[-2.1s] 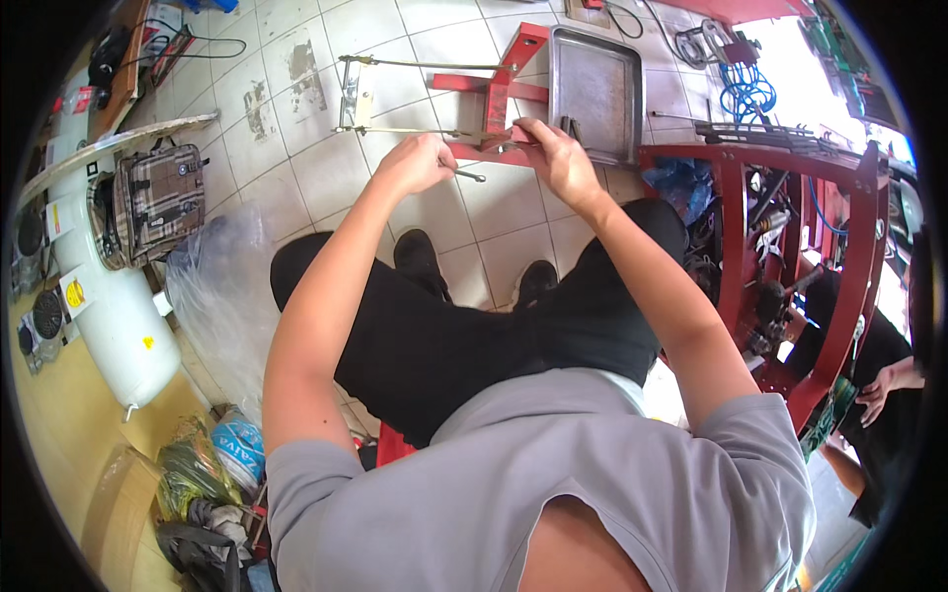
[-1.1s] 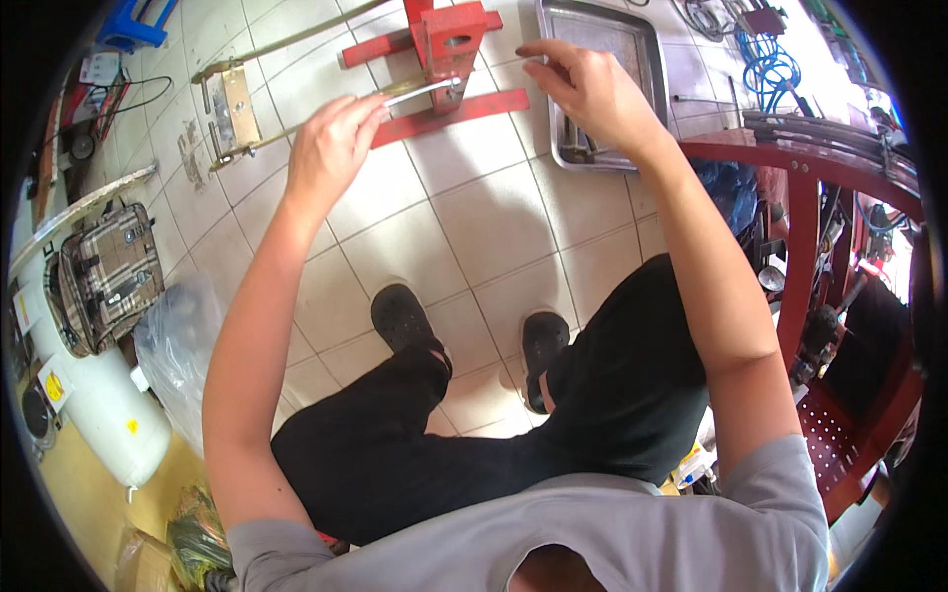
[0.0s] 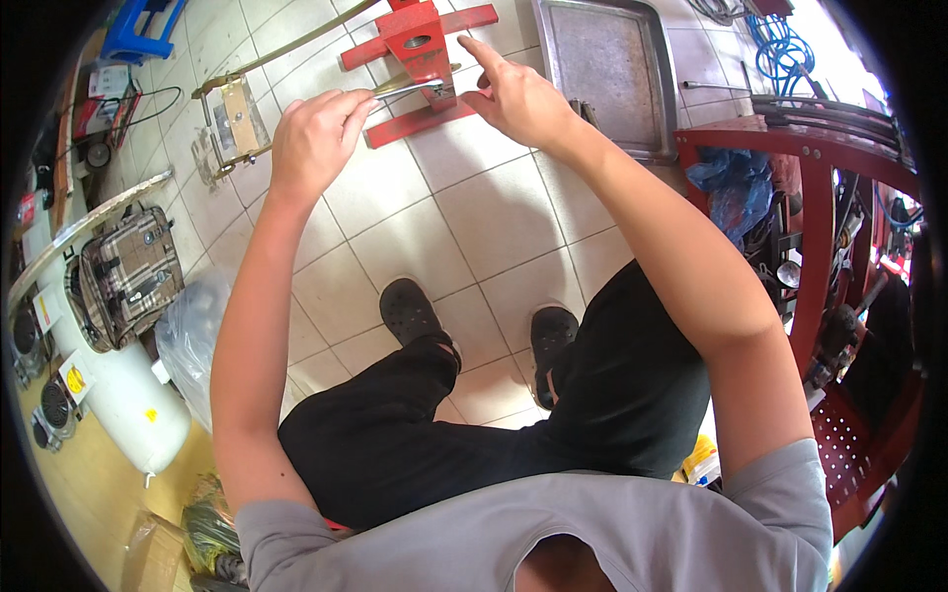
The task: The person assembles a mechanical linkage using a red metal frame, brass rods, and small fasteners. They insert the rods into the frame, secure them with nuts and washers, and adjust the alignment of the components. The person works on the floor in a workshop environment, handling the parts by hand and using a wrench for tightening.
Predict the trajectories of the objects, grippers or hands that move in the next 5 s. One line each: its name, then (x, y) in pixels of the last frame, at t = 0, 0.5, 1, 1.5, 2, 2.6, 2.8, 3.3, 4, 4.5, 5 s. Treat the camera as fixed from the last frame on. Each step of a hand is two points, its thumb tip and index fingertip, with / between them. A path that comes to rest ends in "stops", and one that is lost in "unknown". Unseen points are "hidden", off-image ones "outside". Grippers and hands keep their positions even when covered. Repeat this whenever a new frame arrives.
silver combination wrench: (397, 92) (395, 92) (399, 77) (411, 86) (421, 84) (452, 72) (485, 69) (454, 102) (472, 100) (446, 102) (427, 115)
left hand: (369, 105)/(366, 96) (368, 106)/(358, 103) (421, 75)/(376, 55) (426, 95)/(403, 70) (443, 91)/(424, 69) (436, 93)/(418, 69) (438, 90)/(418, 70) (432, 91)/(416, 76) (440, 93)/(420, 71) stops
right hand: (470, 96)/(470, 45) (445, 88)/(454, 68) (440, 88)/(456, 69) (441, 91)/(455, 66) (469, 77)/(483, 57) (482, 69)/(470, 57) (538, 68)/(537, 55) (464, 113)/(470, 110) (484, 110)/(474, 102) (439, 126)/(443, 125) (390, 120)/(389, 132)

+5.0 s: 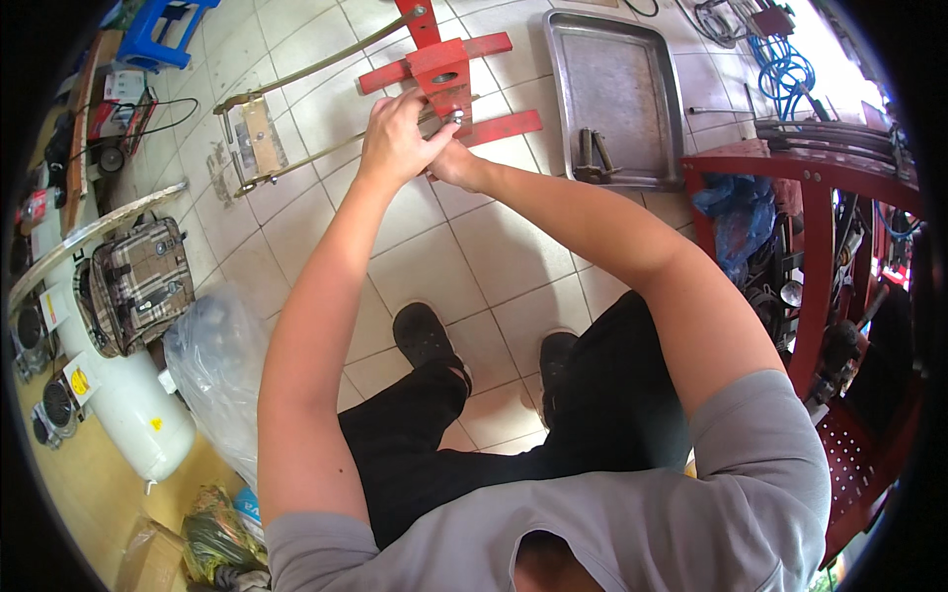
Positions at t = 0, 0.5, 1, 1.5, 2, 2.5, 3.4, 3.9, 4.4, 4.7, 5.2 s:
silver combination wrench: (441, 144) (417, 143) (409, 138) (408, 135) (488, 96) (511, 106) (486, 102) (508, 110) (464, 125) (432, 130) (477, 80)
left hand: (452, 128)/(437, 97) (386, 193)/(367, 168) (380, 158)/(369, 159) (379, 159)/(366, 161) (499, 146)/(500, 111) (547, 151)/(548, 119) (551, 130)/(527, 112) (529, 96)/(532, 99) (465, 139)/(454, 142) (415, 153)/(399, 157) (488, 86)/(474, 78)
right hand: (405, 148)/(405, 159) (394, 146)/(369, 169) (395, 143)/(406, 165) (458, 121)/(457, 85) (463, 114)/(471, 61) (469, 123)/(491, 101) (466, 116)/(501, 125) (467, 104)/(476, 41) (474, 110)/(481, 61) (468, 107)/(477, 73) (466, 106)/(468, 77)

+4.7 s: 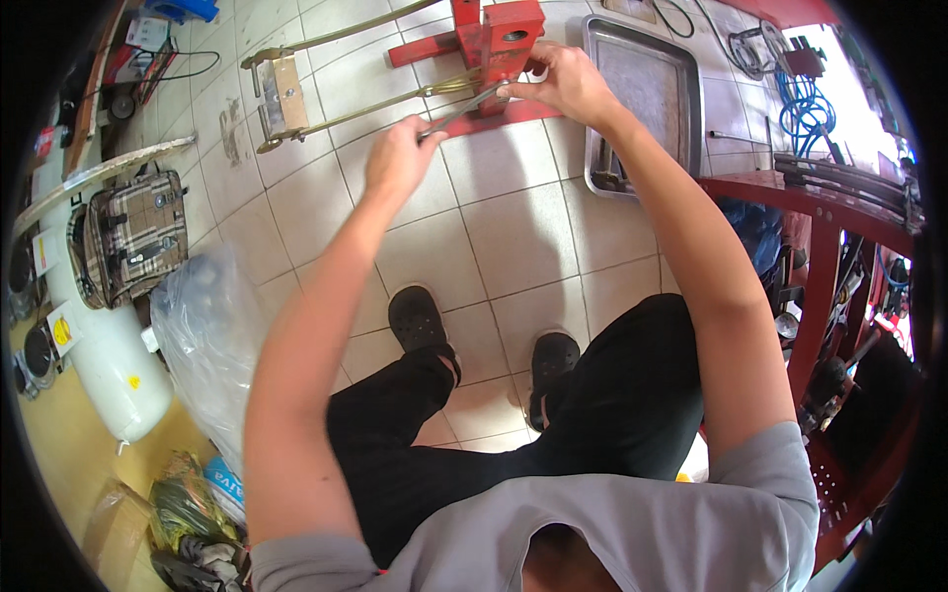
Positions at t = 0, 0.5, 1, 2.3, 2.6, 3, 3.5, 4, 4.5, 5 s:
silver combination wrench: (459, 112) (523, 67) (527, 86) (516, 99) (511, 99) (509, 100) (460, 107) (557, 86) (578, 87) (549, 82)
left hand: (439, 132)/(421, 135) (533, 75)/(520, 65) (597, 98)/(590, 95) (531, 139)/(524, 135) (550, 135)/(540, 126) (500, 100)/(519, 82) (433, 115)/(443, 107) (595, 100)/(579, 67) (513, 91)/(501, 51) (509, 96)/(499, 71)
right hand: (502, 94)/(514, 63) (499, 93)/(505, 65) (517, 92)/(527, 92) (510, 94)/(510, 68) (512, 94)/(513, 68) (512, 93)/(517, 69) (518, 96)/(523, 72) (553, 107)/(559, 84) (525, 96)/(523, 70) (553, 86)/(557, 69)

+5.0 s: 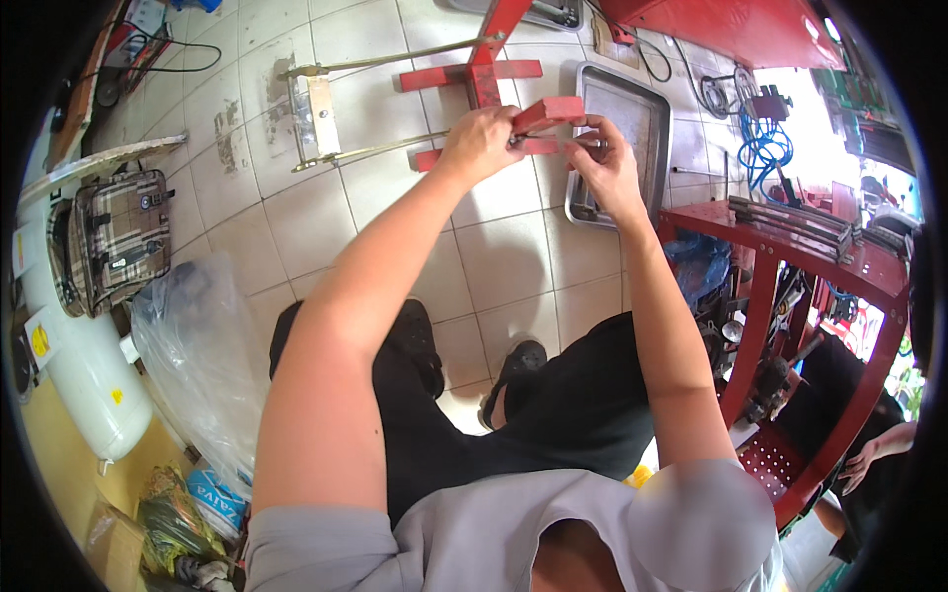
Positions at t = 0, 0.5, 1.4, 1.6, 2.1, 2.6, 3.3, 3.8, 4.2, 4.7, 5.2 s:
silver combination wrench: (563, 139) (549, 138) (491, 134) (498, 133) (473, 143) (557, 132) (552, 131) (495, 144) (497, 144) (491, 148) (483, 154)
left hand: (523, 142)/(517, 119) (515, 140)/(507, 124) (513, 136)/(502, 121) (514, 136)/(502, 123) (453, 77)/(434, 52) (495, 138)/(496, 99) (516, 137)/(508, 121) stops
right hand: (566, 144)/(570, 128) (579, 145)/(583, 144) (401, 162)/(400, 159) (406, 165)/(410, 160) (423, 148)/(412, 170) (591, 121)/(578, 146) (566, 137)/(580, 128) (482, 156)/(502, 146) (493, 150)/(501, 151) (422, 147)/(421, 148) (445, 163)/(440, 180)

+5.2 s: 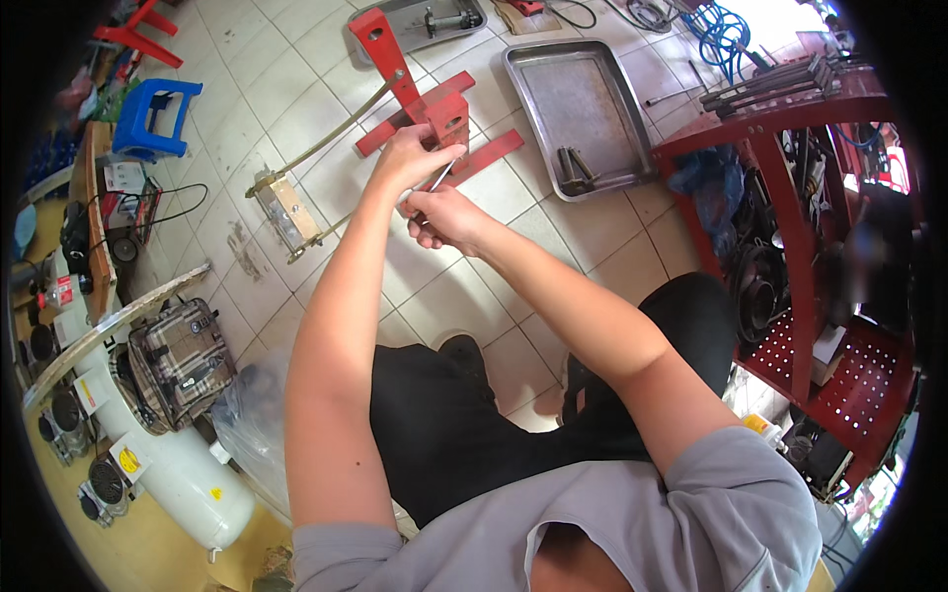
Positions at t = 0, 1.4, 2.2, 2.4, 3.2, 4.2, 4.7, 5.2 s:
silver combination wrench: (437, 182) hidden hidden hidden (536, 94) (488, 198) (358, 287) (358, 287)
red metal frame with brass rod linkage: (436, 115) (425, 124) (418, 185) (422, 183) (442, 181) (421, 181) (448, 175) (434, 175)
left hand: (462, 151)/(453, 140) (489, 123)/(464, 115) (505, 119)/(518, 134) (499, 118)/(519, 129) (448, 184)/(447, 175) (473, 190)/(473, 161) (388, 179)/(395, 193) (356, 295)/(338, 289)
right hand: (408, 205)/(412, 221) (418, 204)/(426, 220) (496, 225)/(505, 220) (525, 210)/(527, 206) (522, 118)/(525, 91) (483, 211)/(474, 208) (524, 246)/(523, 247) (490, 209)/(503, 162)

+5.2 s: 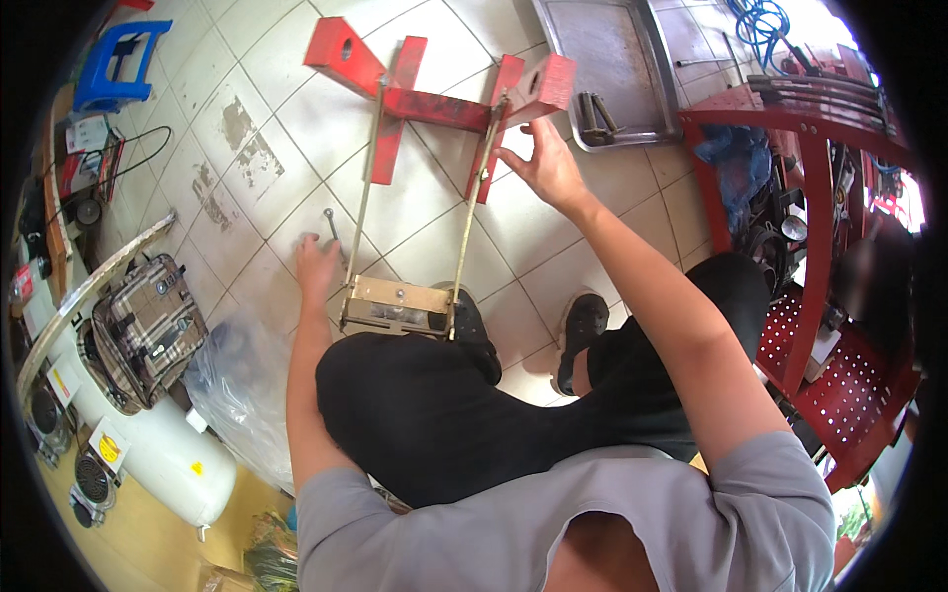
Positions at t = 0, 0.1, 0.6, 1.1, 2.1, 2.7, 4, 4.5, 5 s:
silver combination wrench: (333, 232) (333, 232) (271, 244) (446, 217) (494, 10) (532, 136) hidden hidden hidden
red metal frame with brass rod linkage: (440, 110) (436, 115) (428, 107) (500, 103) (438, 115) (424, 152) (415, 148) (408, 149) (404, 152)
left hand: (335, 243)/(314, 237) (340, 242)/(320, 239) (266, 239)/(273, 236) (501, 249)/(511, 222) (326, 74)/(307, 50) (371, 67)/(330, 32) (476, 110)/(501, 122) (467, 109)/(490, 119) (470, 104)/(492, 116)
right hand: (500, 153)/(520, 102) (496, 144)/(509, 114) (505, 130)/(514, 104) (488, 303)/(484, 288) (504, 81)/(519, 32) (565, 159)/(580, 156) (507, 168)/(501, 139) stops

